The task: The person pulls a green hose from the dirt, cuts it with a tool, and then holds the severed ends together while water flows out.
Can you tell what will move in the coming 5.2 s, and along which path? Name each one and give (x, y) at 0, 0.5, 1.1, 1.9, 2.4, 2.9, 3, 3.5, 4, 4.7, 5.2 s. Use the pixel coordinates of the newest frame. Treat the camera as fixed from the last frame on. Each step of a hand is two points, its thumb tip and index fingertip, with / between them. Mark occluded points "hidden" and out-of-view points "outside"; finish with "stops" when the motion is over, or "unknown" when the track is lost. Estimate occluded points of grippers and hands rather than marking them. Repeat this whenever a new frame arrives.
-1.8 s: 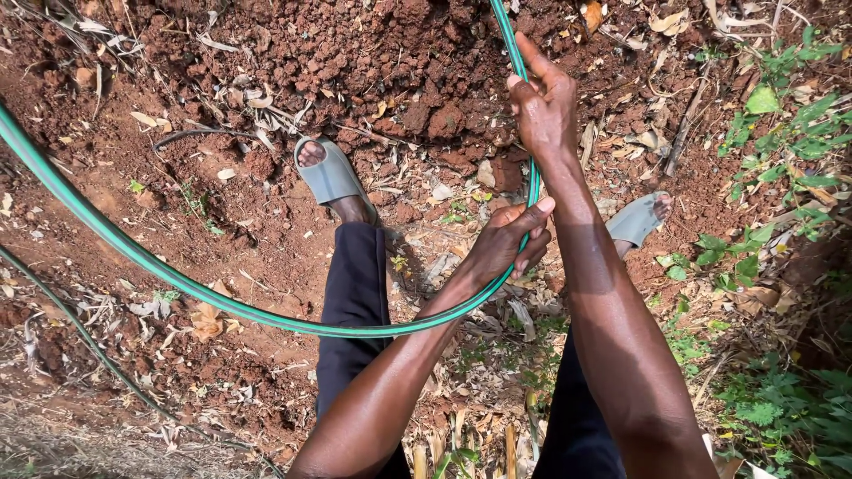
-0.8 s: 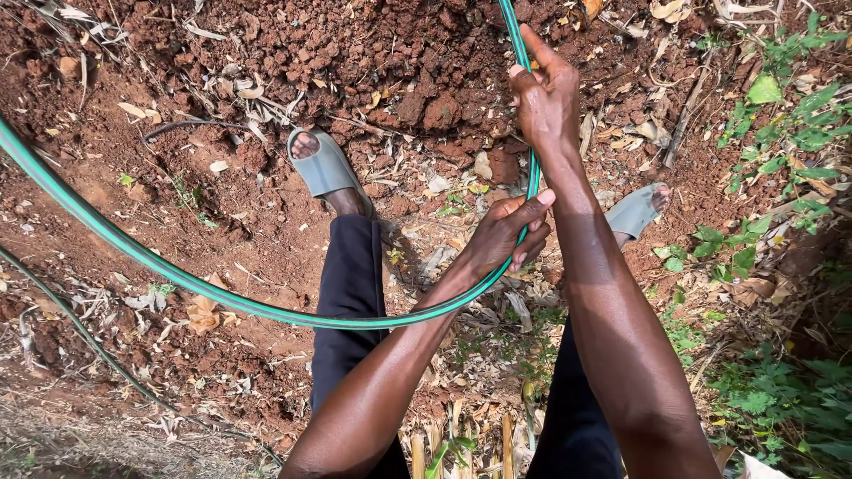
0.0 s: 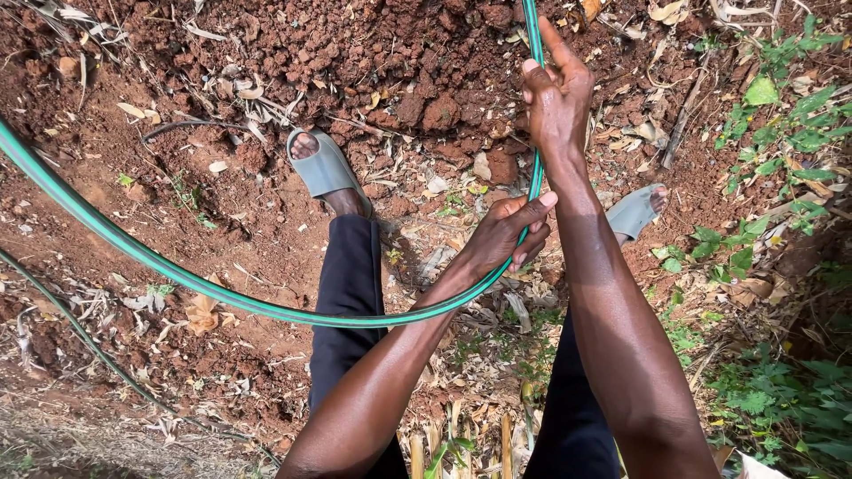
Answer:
green garden hose: (373, 321) (376, 320) (373, 319) (363, 346) (368, 343) (365, 339) (363, 338) (358, 341) (361, 336) (358, 330) (354, 328)
left hand: (547, 196)/(531, 232) (549, 197)/(531, 229) (550, 199)/(534, 231) (535, 189)/(528, 232) (542, 192)/(534, 231) (543, 190)/(532, 228) (542, 188)/(532, 224) (550, 202)/(527, 224) (554, 213)/(518, 222) (557, 205)/(523, 219) (540, 192)/(523, 206)
right hand: (529, 71)/(549, 16) (529, 72)/(545, 19) (545, 79)/(559, 33) (508, 60)/(522, 11) (527, 52)/(549, 3) (534, 46)/outside (530, 42)/outside (487, 48)/outside (488, 52)/(498, 1) (513, 26)/outside (498, 19)/outside

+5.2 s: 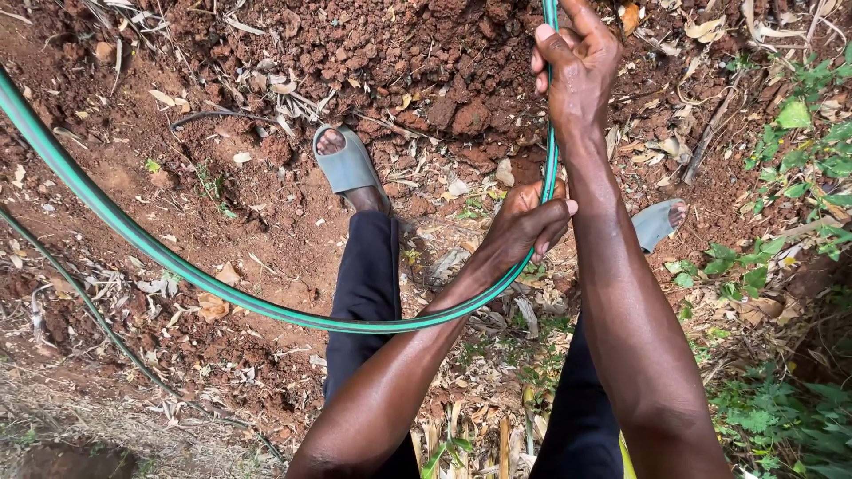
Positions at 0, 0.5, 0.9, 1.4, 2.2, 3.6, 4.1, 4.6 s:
left hand: (574, 204)/(556, 217) (567, 199)/(558, 207) (565, 201)/(553, 213) (564, 203)/(550, 214) (565, 210)/(553, 220) (554, 198)/(540, 228) (565, 210)/(536, 230) (564, 211)/(537, 231)
right hand: (541, 30)/outside (522, 42)/outside (520, 46)/outside (516, 51)/(528, 1) (520, 57)/(533, 10) (527, 76)/(544, 31) (501, 81)/(505, 38) (494, 82)/(498, 39)

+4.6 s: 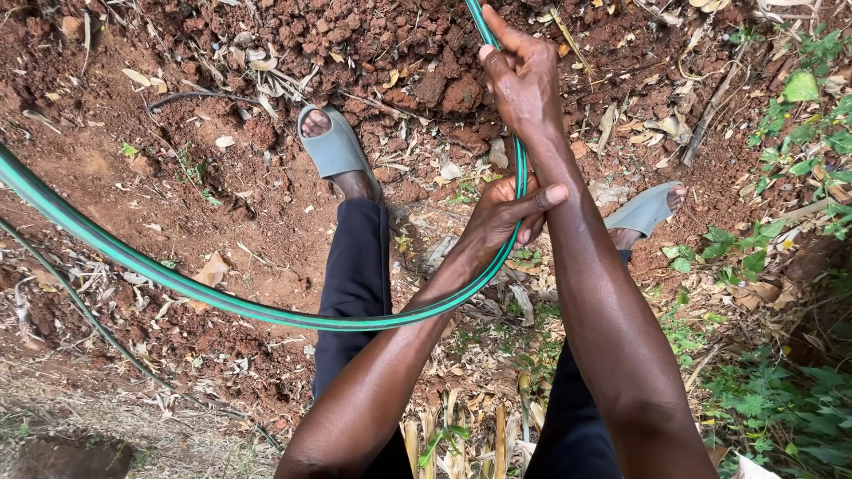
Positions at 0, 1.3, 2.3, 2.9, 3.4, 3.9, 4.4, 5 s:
green garden hose: (367, 323) (360, 326) (398, 343) (403, 339) (396, 336) (401, 344) (409, 327) (410, 304)
left hand: (559, 189)/(531, 212) (553, 190)/(525, 214) (523, 197)/(524, 224) (531, 189)/(528, 221) (526, 187)/(522, 213) (522, 190)/(523, 220) (509, 189)/(513, 217) (512, 187)/(511, 209)
right hand: (485, 54)/(489, 7) (548, 266)/(547, 249) (539, 262)/(528, 248) (548, 259)/(539, 247) (548, 259)/(539, 246) (548, 259)/(539, 247) (550, 259)/(541, 247) (556, 259)/(547, 248)

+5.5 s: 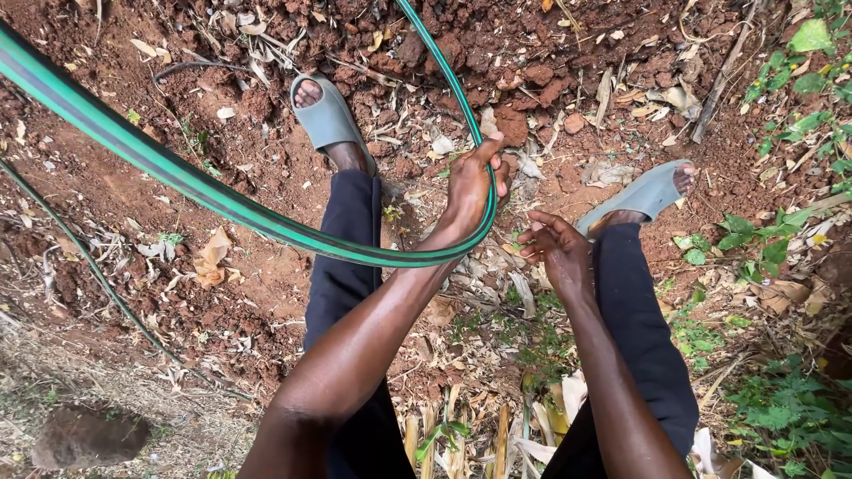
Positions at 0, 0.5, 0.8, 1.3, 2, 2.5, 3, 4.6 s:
green garden hose: (389, 258) (393, 254) (398, 245) (395, 242) (384, 238) (341, 184) (286, 168) (94, 180)
left hand: (495, 141)/(494, 161) (485, 138)/(485, 159) (478, 135)/(481, 157) (478, 133)/(480, 156) (480, 130)/(476, 155) (447, 117)/(441, 140) (407, 130)/(399, 155) (245, 200)/(220, 213)
right hand: (539, 226)/(532, 216) (535, 224)/(529, 215) (537, 225)/(530, 215) (537, 226)/(530, 215) (265, 439)/(276, 447) (209, 430)/(228, 423) (166, 416)/(197, 408) unknown

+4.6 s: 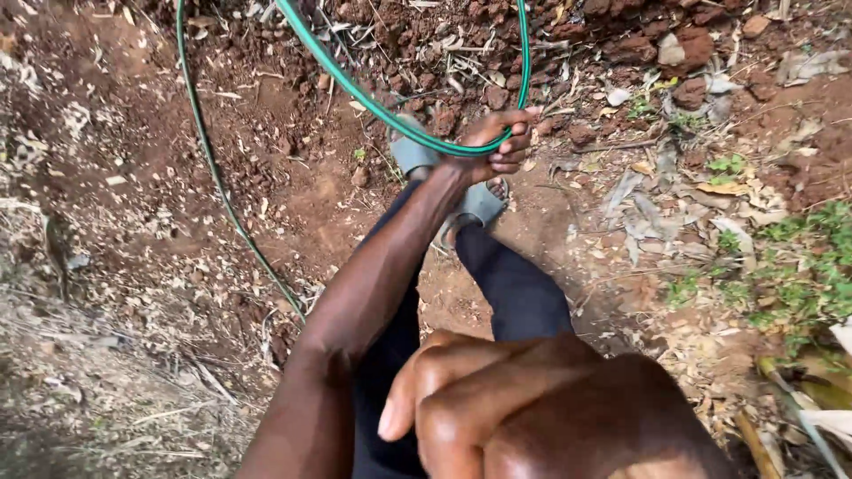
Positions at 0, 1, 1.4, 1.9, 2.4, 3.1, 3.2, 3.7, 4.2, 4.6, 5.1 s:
green garden hose: (413, 132) (340, 158) (338, 136) (340, 159) (341, 155) (336, 155) stops
left hand: (532, 111)/(512, 129) (458, 151)/(440, 165) (467, 136)/(448, 150) (481, 138)/(472, 155) (487, 128)/(474, 145) (481, 135)/(468, 149) (479, 136)/(468, 149) (476, 140)/(466, 153) (483, 144)/(470, 158) stops

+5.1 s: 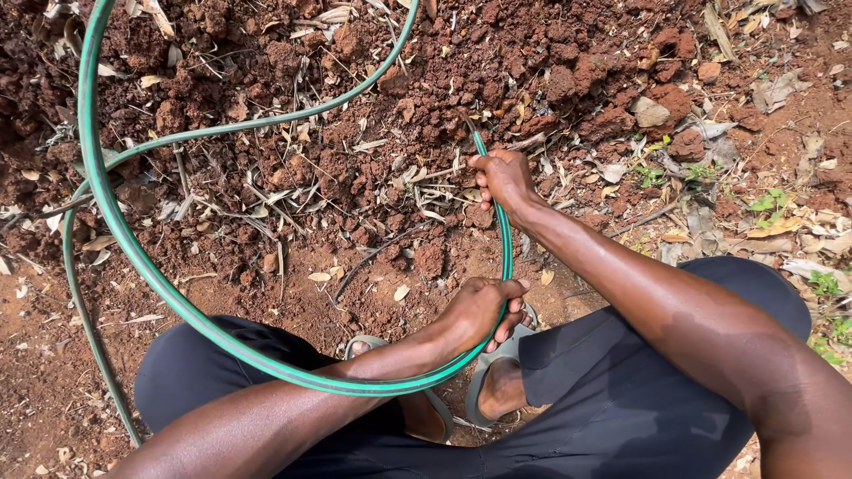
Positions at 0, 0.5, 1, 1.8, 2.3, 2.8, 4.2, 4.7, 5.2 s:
green garden hose: (306, 378) (305, 372) (301, 372) (300, 371) (305, 372) (302, 359) (298, 354) (302, 353) (305, 360)
left hand: (524, 281)/(510, 310) (527, 280)/(516, 306) (519, 279)/(510, 304) (518, 288)/(508, 309) (521, 292)/(514, 310) (508, 280)/(501, 298) (513, 267)/(499, 292) (510, 276)/(503, 297) (520, 264)/(504, 288)
right hand: (477, 163)/(471, 166) (491, 156)/(486, 157) (487, 164)/(481, 164) (488, 181)/(478, 179) (476, 189)/(469, 192) (505, 171)/(494, 169) (508, 132)/(504, 141) (503, 153)/(496, 158) (518, 98)/(517, 85)

